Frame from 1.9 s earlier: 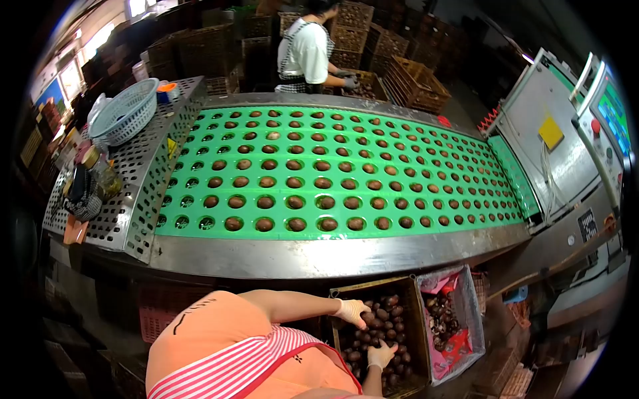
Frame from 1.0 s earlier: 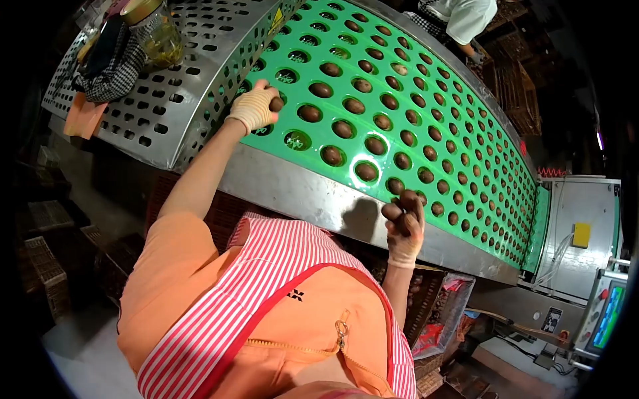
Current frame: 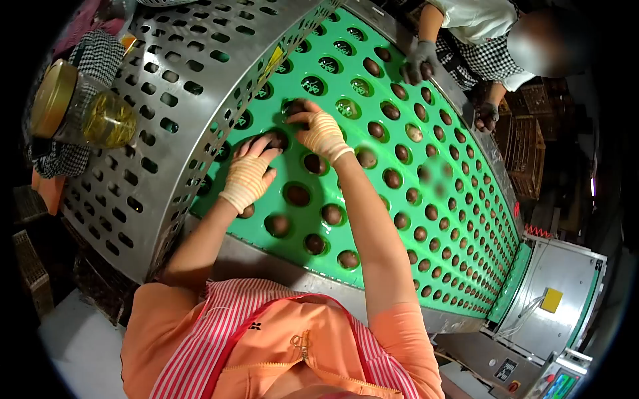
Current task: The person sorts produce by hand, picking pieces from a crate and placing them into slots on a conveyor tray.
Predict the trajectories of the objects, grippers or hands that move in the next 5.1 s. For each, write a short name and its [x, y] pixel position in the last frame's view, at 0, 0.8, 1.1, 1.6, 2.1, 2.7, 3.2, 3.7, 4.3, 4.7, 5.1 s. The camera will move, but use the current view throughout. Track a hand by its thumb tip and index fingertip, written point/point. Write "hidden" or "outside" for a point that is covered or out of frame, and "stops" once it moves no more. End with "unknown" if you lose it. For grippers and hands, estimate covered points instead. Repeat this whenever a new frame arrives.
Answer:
left hand: [271, 173]/[276, 151] [295, 115]/[302, 99] [312, 151]/[306, 115] [333, 237]/[345, 204] [310, 274]/[328, 255] [350, 257]/[364, 242] [332, 277]/[346, 261] [349, 354]/[367, 349] [336, 358]/[349, 354] [316, 364]/[338, 362] [315, 373]/[341, 367]
right hand: [299, 136]/[286, 121] [377, 230]/[384, 218] [366, 300]/[382, 294] [371, 319]/[391, 321] [339, 372]/[349, 374] [337, 369]/[342, 371] [324, 374]/[328, 370] [348, 352]/[350, 353] [363, 394]/[369, 395] [319, 379]/[327, 381] [332, 380]/[327, 375]

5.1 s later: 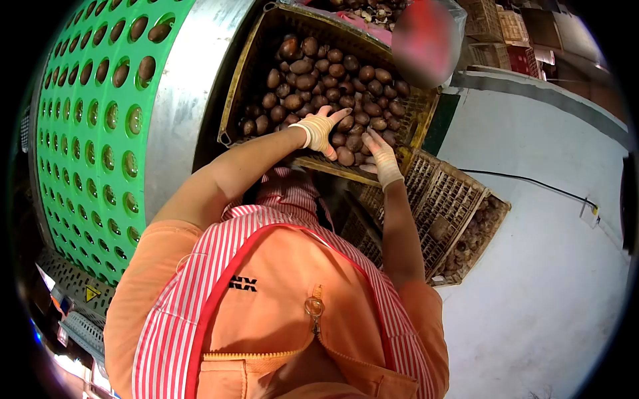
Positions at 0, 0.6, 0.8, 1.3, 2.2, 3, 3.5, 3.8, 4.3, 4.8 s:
double handful of dark brown oval produce: [351, 142] [327, 120] [331, 110] [332, 111] [111, 117] hidden hidden hidden hidden hidden
left hand: [331, 161]/[344, 110] [328, 129]/[330, 97] [329, 123]/[328, 90] [340, 123]/[332, 91] [107, 128]/[95, 102] [90, 100]/[83, 92] [101, 127]/[96, 122] [112, 153]/[105, 149] [106, 82]/[102, 69] [122, 74]/[95, 58]
right hand: [362, 132]/[368, 129] [343, 103]/[342, 105] [351, 87]/[336, 96] [346, 93]/[328, 96] [107, 103]/[120, 84] [87, 83]/[84, 69] [112, 87]/[100, 86] [160, 77]/[141, 78] [172, 116]/[167, 101] [313, 117]/[317, 103]

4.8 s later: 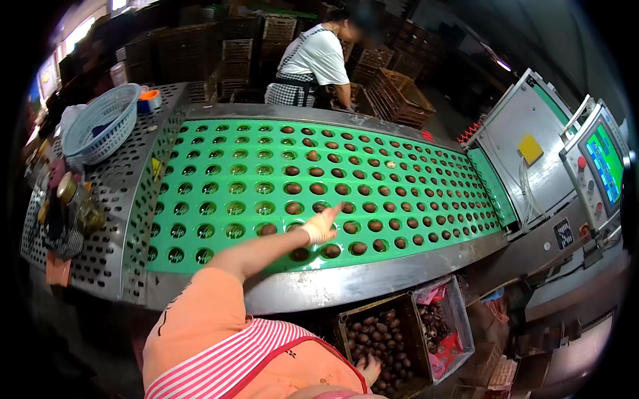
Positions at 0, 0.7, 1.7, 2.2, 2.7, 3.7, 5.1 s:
double handful of dark brown oval produce: hidden hidden [359, 354] [360, 355] [360, 354] [369, 353] [210, 219]
left hand: [335, 233]/[341, 201] [381, 329]/[393, 307] [347, 356]/[370, 344] [346, 357]/[369, 344] [351, 359]/[366, 344] [365, 361]/[377, 342] [208, 223]/[213, 210]
right hand: [361, 360]/[369, 355] [357, 370]/[380, 361] [353, 359]/[362, 353] [368, 354]/[366, 353] [365, 353]/[367, 350] [384, 348]/[373, 346] [265, 204]/[260, 193]

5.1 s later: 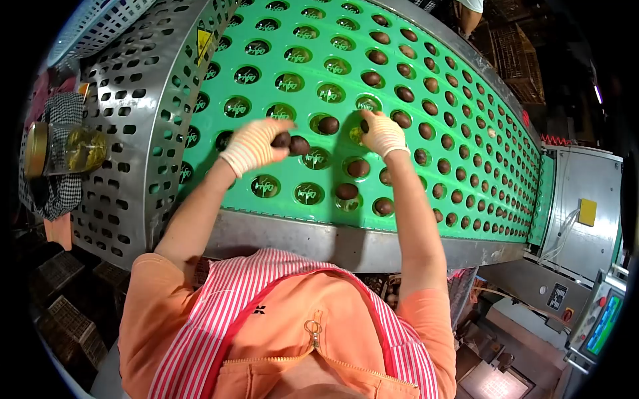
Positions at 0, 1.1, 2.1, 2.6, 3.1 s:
left hand: [285, 151]/[294, 129] [302, 213]/[303, 203] [345, 148]/[344, 130] [413, 282]/[434, 276] [374, 290]/[387, 282]
right hand: [367, 134]/[362, 113] [348, 209]/[351, 193] [391, 336]/[397, 334] [381, 319]/[395, 316] [380, 302]/[393, 296]

